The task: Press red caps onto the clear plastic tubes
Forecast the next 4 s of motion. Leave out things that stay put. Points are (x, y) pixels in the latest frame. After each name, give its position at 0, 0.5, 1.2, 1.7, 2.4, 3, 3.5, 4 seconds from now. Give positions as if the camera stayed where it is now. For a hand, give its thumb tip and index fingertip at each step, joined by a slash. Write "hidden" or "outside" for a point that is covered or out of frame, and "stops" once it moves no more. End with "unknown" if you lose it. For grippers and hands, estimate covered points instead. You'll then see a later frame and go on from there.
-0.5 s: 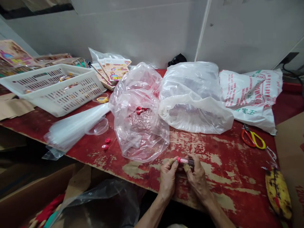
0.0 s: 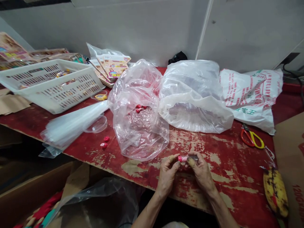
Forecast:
clear plastic tube: (189, 159) (192, 161) (194, 162) (194, 163) (193, 159) (193, 159) (193, 159) (203, 156)
left hand: (181, 162)/(179, 155) (181, 163)/(182, 158) (183, 164)/(183, 164) (182, 164)/(184, 163) (182, 159)/(184, 168) (172, 156)/(175, 159) (184, 168)/(183, 159) (177, 162)/(176, 158)
right hand: (188, 158)/(188, 155) (189, 163)/(189, 159) (192, 164)/(192, 162) (190, 164)/(191, 161) (191, 158)/(191, 148) (187, 160)/(184, 152) (192, 158)/(194, 153) (202, 154)/(204, 153)

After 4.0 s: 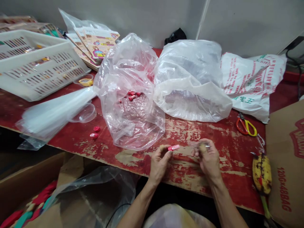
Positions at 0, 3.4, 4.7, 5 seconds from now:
red cap with pink tip: (173, 148) (79, 131) stops
clear plastic tube: (199, 146) hidden (197, 161) (197, 165)
left hand: (172, 151)/(171, 147) (133, 99)/(133, 99) (182, 162)/(180, 155) (186, 164)/(187, 158)

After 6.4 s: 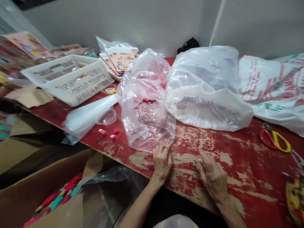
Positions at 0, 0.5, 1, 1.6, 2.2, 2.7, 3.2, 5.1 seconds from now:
clear plastic tube: (207, 160) (205, 157) (204, 159) (197, 157) hidden hidden (200, 154) (199, 152)
red cap with pink tip: (198, 161) (196, 159) (202, 164) (192, 162) (198, 156) stops
left hand: (167, 150)/(170, 146) (167, 150)/(169, 148) (167, 148)/(169, 146) (168, 148)/(170, 146) (167, 149)/(170, 147) (165, 150)/(170, 149) (164, 150)/(168, 148) (162, 135)/(160, 132)
right hand: (198, 161)/(197, 153) (198, 157)/(202, 147) (208, 155)/(204, 147) (199, 159)/(199, 147) (201, 159)/(198, 149) (199, 157)/(199, 148) (198, 158)/(198, 148) (205, 142)/(201, 138)

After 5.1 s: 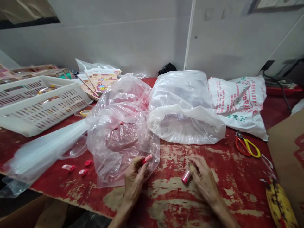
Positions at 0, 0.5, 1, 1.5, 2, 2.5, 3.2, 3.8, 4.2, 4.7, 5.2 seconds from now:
red cap with pink tip: (146, 160) (147, 160) (153, 166) (162, 174) (175, 186) (176, 188) (195, 199) (191, 195) (197, 192) (192, 195) (192, 189)
clear plastic tube: hidden hidden (196, 127) (185, 170) (189, 182) (186, 190) (201, 202) (204, 193) (206, 188) (200, 190) hidden
right hand: (192, 163)/(187, 158) (193, 121)/(193, 121) (192, 129)/(193, 128) (188, 170)/(190, 159) (184, 187)/(184, 173) (182, 194)/(183, 176) (195, 201)/(195, 189) (196, 199)/(194, 184) (199, 189)/(200, 175) (198, 192)/(198, 177) (198, 195)/(194, 183)

